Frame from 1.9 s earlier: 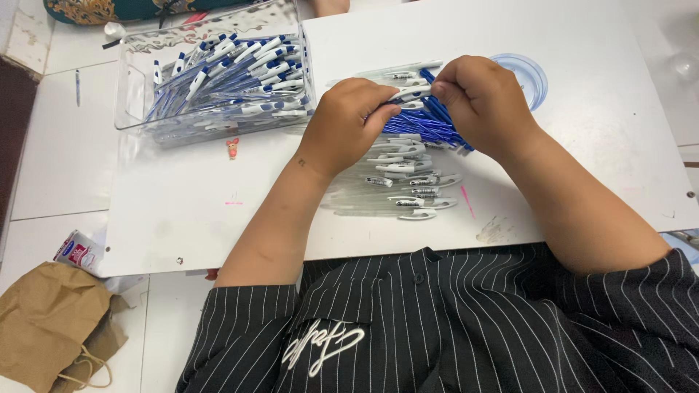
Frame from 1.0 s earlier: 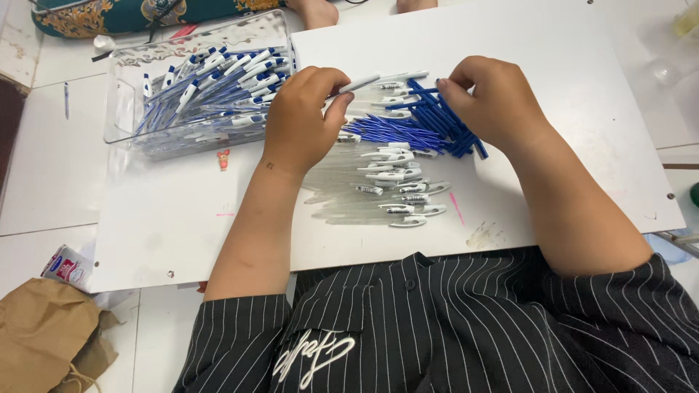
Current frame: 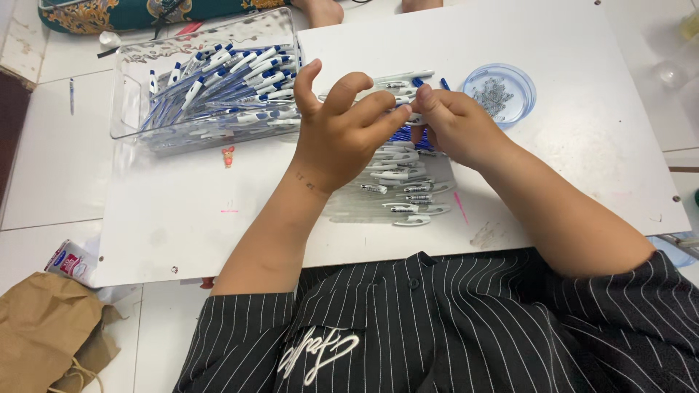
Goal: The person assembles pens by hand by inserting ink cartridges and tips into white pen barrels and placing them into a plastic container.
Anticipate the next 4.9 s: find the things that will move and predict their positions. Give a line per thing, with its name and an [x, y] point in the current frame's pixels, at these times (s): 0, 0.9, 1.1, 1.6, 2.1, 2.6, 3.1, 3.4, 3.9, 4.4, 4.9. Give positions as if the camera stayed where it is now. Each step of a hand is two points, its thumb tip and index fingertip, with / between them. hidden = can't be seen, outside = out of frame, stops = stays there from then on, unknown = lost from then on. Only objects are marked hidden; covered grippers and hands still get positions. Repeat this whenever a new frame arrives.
clear pen barrel with white clip: [411, 114] [353, 70] [388, 117] hidden hidden hidden hidden hidden hidden hidden hidden
thin blue ink refill: hidden [419, 70] [430, 58] [427, 70] [419, 85] [404, 99] hidden hidden hidden hidden hidden
left hand: [389, 97]/[402, 113] [343, 77]/[342, 68] [379, 129]/[376, 123] [396, 202]/[396, 190] [400, 187]/[395, 171] [358, 104]/[363, 102] [393, 123]/[396, 120] [321, 73]/[321, 63] [271, 76]/[266, 106] [256, 56]/[244, 98] [253, 54]/[250, 69]
right hand: [419, 86]/[410, 122] [444, 84]/[429, 80] [451, 73]/[440, 69] [450, 80]/[440, 75] [441, 93]/[432, 86] [432, 101]/[420, 100] [398, 132]/[401, 126] [456, 75]/[455, 77] [486, 73]/[498, 70] [472, 76]/[480, 64] [451, 93]/[456, 47]

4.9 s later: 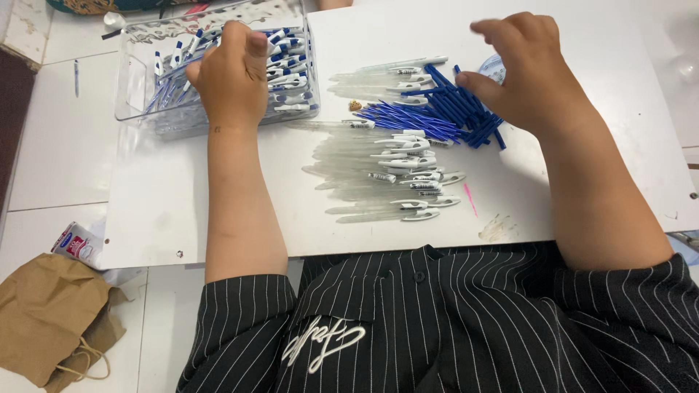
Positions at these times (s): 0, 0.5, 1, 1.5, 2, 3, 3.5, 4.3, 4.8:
clear pen barrel with white clip: hidden [375, 95] [411, 89] [412, 95] [404, 87] [406, 92] [402, 88] [406, 92] [386, 78]
dark blue pen plunger: hidden hidden [441, 82] [442, 81] [443, 80] [433, 89] [438, 84] [434, 88] [467, 64]
left hand: [260, 33]/[257, 49] [391, 111]/[387, 59] [388, 105]/[394, 90] [380, 106]/[394, 94] [373, 97]/[384, 89] [375, 105]/[389, 91] [372, 99]/[386, 89] [378, 104]/[389, 92] [362, 88]/[371, 83]
right hand: [465, 80]/[473, 30] [427, 108]/[428, 81] [455, 79]/[448, 77] [453, 84]/[453, 90] [461, 65]/[472, 83] [442, 88]/[444, 90] [451, 62]/[453, 108] [442, 86]/[441, 88] [490, 38]/[492, 79]

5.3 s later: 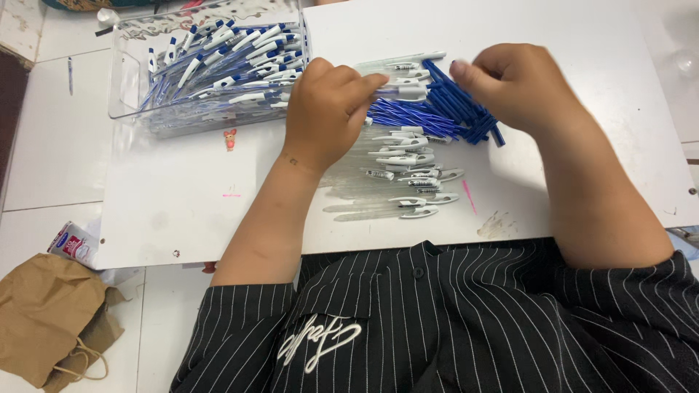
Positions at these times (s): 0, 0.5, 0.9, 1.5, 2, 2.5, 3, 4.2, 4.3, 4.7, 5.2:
clear pen barrel with white clip: [398, 83] [412, 103] [399, 92] [393, 82] [402, 95] [403, 79] [409, 82] [354, 116] [347, 112] stops
left hand: [365, 89]/[386, 81] [380, 75]/[410, 75] [365, 73]/[387, 64] [360, 82]/[374, 63] [351, 82]/[374, 78] [353, 67]/[350, 22] [366, 75]/[356, 84] [346, 105]/[348, 107] [327, 67]/[325, 66] [264, 47]/[241, 92] [227, 13]/[228, 23]
right hand: [456, 66]/[477, 95] [427, 75]/[404, 94] [422, 103]/[425, 109] [421, 114]/[410, 98] [448, 98]/[415, 89] [429, 77]/[420, 93] [459, 42]/[439, 79] [500, 60]/[503, 59] [500, 50]/[504, 55] [497, 51]/[507, 60] [466, 40]/[474, 53]

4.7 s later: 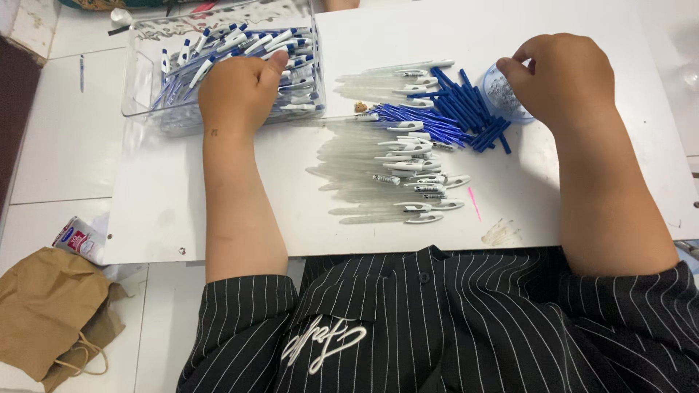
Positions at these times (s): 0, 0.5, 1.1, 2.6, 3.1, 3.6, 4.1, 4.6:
clear pen barrel with white clip: hidden [277, 79] [378, 119] [420, 89] [374, 62] [403, 83] [415, 102] [401, 88]
dark blue pen plunger: hidden hidden hidden [448, 85] [474, 51] [466, 75] hidden hidden
left hand: [278, 51]/[253, 95] [245, 18]/[245, 27] [314, 49]/[323, 59] [392, 106]/[402, 91] [351, 75]/[360, 63] [374, 82]/[398, 77] [392, 80]/[419, 86] [368, 66]/[398, 71]
right hand: [505, 62]/[516, 71] [477, 50]/[484, 63] [413, 121]/[415, 114] [456, 85]/[453, 85] [511, 33]/[502, 68] [468, 71]/[470, 101] [439, 78]/[419, 110] [430, 107]/[426, 93]

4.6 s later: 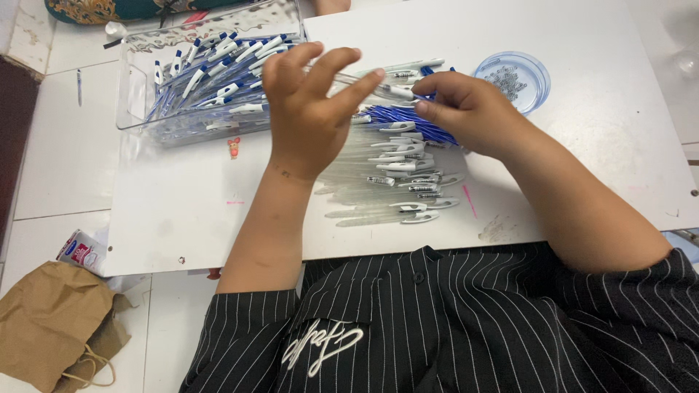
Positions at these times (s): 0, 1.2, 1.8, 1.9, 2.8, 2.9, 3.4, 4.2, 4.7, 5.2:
clear pen barrel with white clip: [388, 90] [374, 101] [393, 123] [391, 127] hidden hidden hidden hidden hidden hidden
clear pen barrel with white clip: hidden hidden hidden hidden hidden hidden hidden [407, 91] [405, 95] [378, 78]
dark blue pen plunger: hidden hidden hidden hidden hidden hidden hidden [437, 86] [433, 90] [461, 58]
left hand: [352, 71]/[383, 74] [354, 84]/[354, 82] [391, 129]/[396, 100] [396, 135]/[394, 92] [275, 59]/[264, 111] [282, 60]/[261, 108] [298, 95]/[305, 10] [390, 108]/[399, 87] [389, 108]/[386, 98] [363, 90]/[362, 86]
right hand: [418, 107]/[415, 93] [431, 108]/[423, 96] [427, 98]/[425, 95] [460, 73]/[457, 74] [501, 64]/[516, 83] [497, 67]/[513, 87] [442, 82]/[449, 42] [446, 87]/[441, 80] [443, 91]/[434, 100] [500, 33]/[493, 74]

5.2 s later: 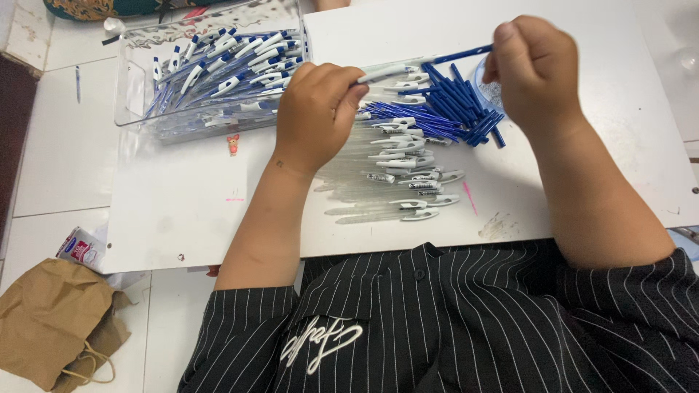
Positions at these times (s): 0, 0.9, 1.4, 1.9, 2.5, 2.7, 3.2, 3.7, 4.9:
clear pen barrel with white clip: [379, 73] [407, 111] [378, 81] [375, 75] [403, 98] [382, 72] [388, 124] hidden hidden
left hand: [364, 86]/[363, 81] [387, 85]/[403, 93] [342, 68]/[370, 66] [349, 71]/[362, 62] [384, 78]/[406, 84] [355, 78]/[376, 70] [368, 141]/[377, 127] [264, 55]/[252, 108] [401, 116]/[395, 76]
right hand: [502, 28]/[495, 70] [421, 84]/[407, 125] [427, 94]/[420, 104] [422, 105]/[419, 100] [421, 80]/[412, 116] [451, 60]/[447, 83] [492, 50]/[529, 77] [488, 41]/[528, 71] [432, 85]/[424, 73]

